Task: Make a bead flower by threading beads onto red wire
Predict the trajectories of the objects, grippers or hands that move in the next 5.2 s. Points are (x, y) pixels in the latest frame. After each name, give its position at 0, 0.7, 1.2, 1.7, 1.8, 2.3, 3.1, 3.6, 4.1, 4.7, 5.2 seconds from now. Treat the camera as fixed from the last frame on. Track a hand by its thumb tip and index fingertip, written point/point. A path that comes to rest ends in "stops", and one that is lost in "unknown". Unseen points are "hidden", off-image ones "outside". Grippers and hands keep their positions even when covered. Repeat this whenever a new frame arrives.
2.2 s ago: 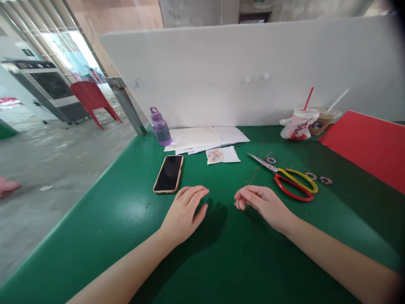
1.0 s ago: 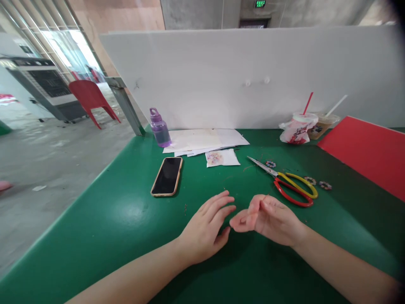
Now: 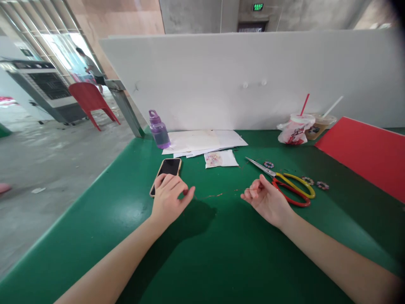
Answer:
thin red wire: (218, 195) (214, 171) (213, 179) (212, 178) (212, 178) (208, 199) (226, 189) (222, 180) (226, 170) (224, 171) (221, 170)
left hand: (192, 188)/(185, 196) (164, 173)/(161, 182) (158, 173)/(157, 181) (154, 173)/(153, 181) (156, 173)/(155, 180) (159, 170)/(164, 169) (205, 202)/(206, 202) (202, 196)/(203, 198) (201, 197)/(202, 199) (201, 197)/(202, 199) (200, 194)/(201, 196)
right hand: (261, 176)/(258, 190) (264, 172)/(264, 186) (275, 166)/(272, 183) (278, 165)/(278, 180) (276, 165)/(277, 181) (253, 179)/(259, 197) (259, 172)/(259, 183) (249, 181)/(243, 173) (266, 177)/(262, 173) (283, 183)/(289, 181) (279, 183)/(284, 177)

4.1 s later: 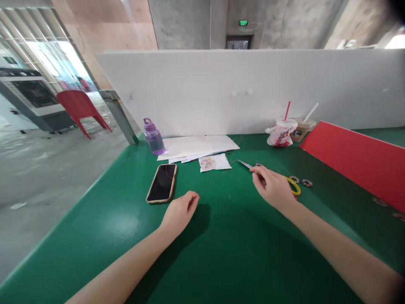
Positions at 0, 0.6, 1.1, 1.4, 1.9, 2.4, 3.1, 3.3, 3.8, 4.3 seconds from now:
scissors with red and yellow handles: (268, 176) (269, 178) (266, 178) (260, 177) (268, 174) (262, 173) (262, 176) (264, 176) (275, 175) (292, 166)
thin red wire: (218, 172) (217, 174) (214, 173) (207, 166) (207, 154) (209, 155) (211, 160) (212, 161) (212, 164) (212, 168)
left hand: (196, 199)/(197, 201) (196, 199)/(197, 201) (196, 197)/(197, 198) (191, 193)/(192, 194) stops
right hand: (254, 177)/(251, 173) (271, 182)/(276, 180) (267, 183)/(271, 177) (264, 182)/(269, 181) (268, 175)/(263, 183) (265, 184)/(261, 178) (261, 184)/(260, 179) (261, 186)/(269, 172) (285, 180)/(278, 166) (292, 172)/(281, 173)

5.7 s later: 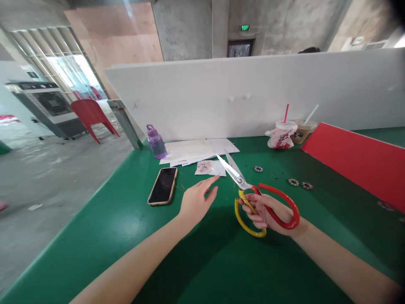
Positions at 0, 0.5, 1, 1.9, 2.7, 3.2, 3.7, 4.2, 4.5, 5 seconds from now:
scissors with red and yellow handles: (251, 193) (261, 200) (305, 178) (269, 218) (270, 187) (261, 189) (249, 208) (248, 199) (247, 204) (251, 203)
thin red wire: (220, 175) (232, 175) (235, 156) hidden (217, 150) (206, 155) (196, 176) (201, 176) stops
left hand: (215, 188)/(218, 177) (235, 182)/(231, 187) (224, 168)/(220, 161) unknown
right hand: (253, 195)/(246, 203) (274, 210)/(256, 213) (319, 189)/(286, 188) (286, 230)/(274, 236) (271, 194)/(262, 201) (264, 188)/(249, 197) (245, 216)/(244, 209) (246, 210)/(247, 203) (245, 210)/(246, 208) (248, 211)/(249, 210)

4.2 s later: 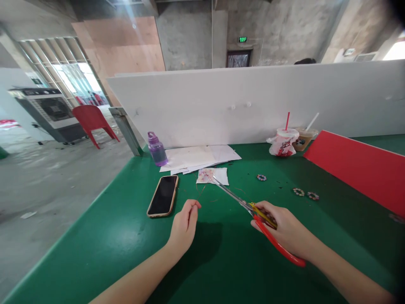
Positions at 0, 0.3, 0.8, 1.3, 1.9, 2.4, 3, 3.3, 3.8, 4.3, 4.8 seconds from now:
scissors with red and yellow handles: (256, 214) (254, 219) (258, 218) (254, 222) (253, 226) (251, 225) (251, 225) (251, 225) (251, 225) (252, 224) (256, 233)
thin red wire: (204, 187) (204, 189) (205, 190) (227, 179) (225, 164) (228, 170) (234, 172) (233, 171) (232, 172) (239, 167) (226, 189)
left hand: (196, 208)/(200, 210) (195, 208)/(200, 211) (194, 211)/(200, 213) (206, 225)/(211, 227) (212, 231)/(215, 237) (213, 225)/(217, 230) (212, 225)/(215, 232) (212, 224)/(215, 232) (212, 224)/(215, 232) (211, 221)/(216, 224) (210, 224)/(213, 223)
right hand: (254, 226)/(254, 217) (253, 227)/(254, 223) (256, 227)/(256, 226) (254, 235)/(254, 231) (255, 238)/(257, 233) (254, 237)/(256, 231) (254, 237)/(256, 231) (253, 236)/(256, 232) (253, 236)/(257, 233) (253, 233)/(255, 229) (250, 239)/(256, 246)

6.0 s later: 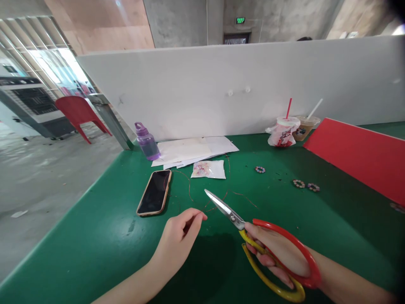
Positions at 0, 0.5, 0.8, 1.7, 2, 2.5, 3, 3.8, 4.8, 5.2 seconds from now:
scissors with red and yellow handles: (251, 231) (252, 225) (268, 208) (256, 206) (270, 216) stops
thin red wire: (215, 204) (207, 199) (203, 197) (189, 190) (182, 192) (189, 181) (213, 155) (207, 156) (213, 151) (218, 155)
left hand: (202, 216)/(206, 223) (197, 215)/(201, 230) (194, 213)/(201, 218) (182, 212)/(191, 215) (176, 213)/(186, 216) (174, 211)/(184, 216) (169, 208)/(180, 212) (205, 153)/(214, 146) (215, 165)/(222, 177) (223, 170)/(223, 192)
right hand: (246, 223)/(253, 253) (250, 223)/(254, 244) (256, 212)/(265, 217) (258, 199)/(261, 197) (231, 173)/(233, 170) (222, 161)/(225, 158) (243, 115)/(242, 119) (210, 152)/(208, 158) (214, 140)/(199, 137) (216, 144)/(201, 162)

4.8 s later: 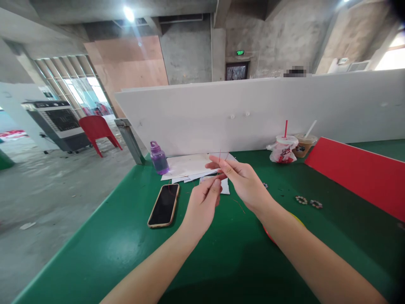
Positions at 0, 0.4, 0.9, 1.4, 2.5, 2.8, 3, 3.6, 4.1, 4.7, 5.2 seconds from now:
thin red wire: (220, 169) (224, 172) (225, 174) (221, 176) (228, 176) (234, 176) (236, 176) (247, 172) (206, 166) (178, 160) (174, 157)
left hand: (221, 180)/(227, 189) (228, 183)/(228, 201) (231, 188)/(232, 207) (230, 188)/(231, 207) (230, 188)/(241, 196) (230, 188)/(241, 194) (231, 189)/(241, 194) (230, 193)/(233, 204) (206, 174)/(207, 179) (184, 168)/(185, 173) (181, 169)/(183, 173)
right hand: (221, 162)/(209, 158) (222, 165)/(212, 177) (222, 174)/(207, 181) (217, 178)/(203, 185) (228, 159)/(217, 170) (244, 147)/(234, 154) (249, 143)/(240, 150) (269, 134)/(260, 140) (227, 157)/(223, 151) (193, 202)/(191, 195) (204, 195)/(199, 201)

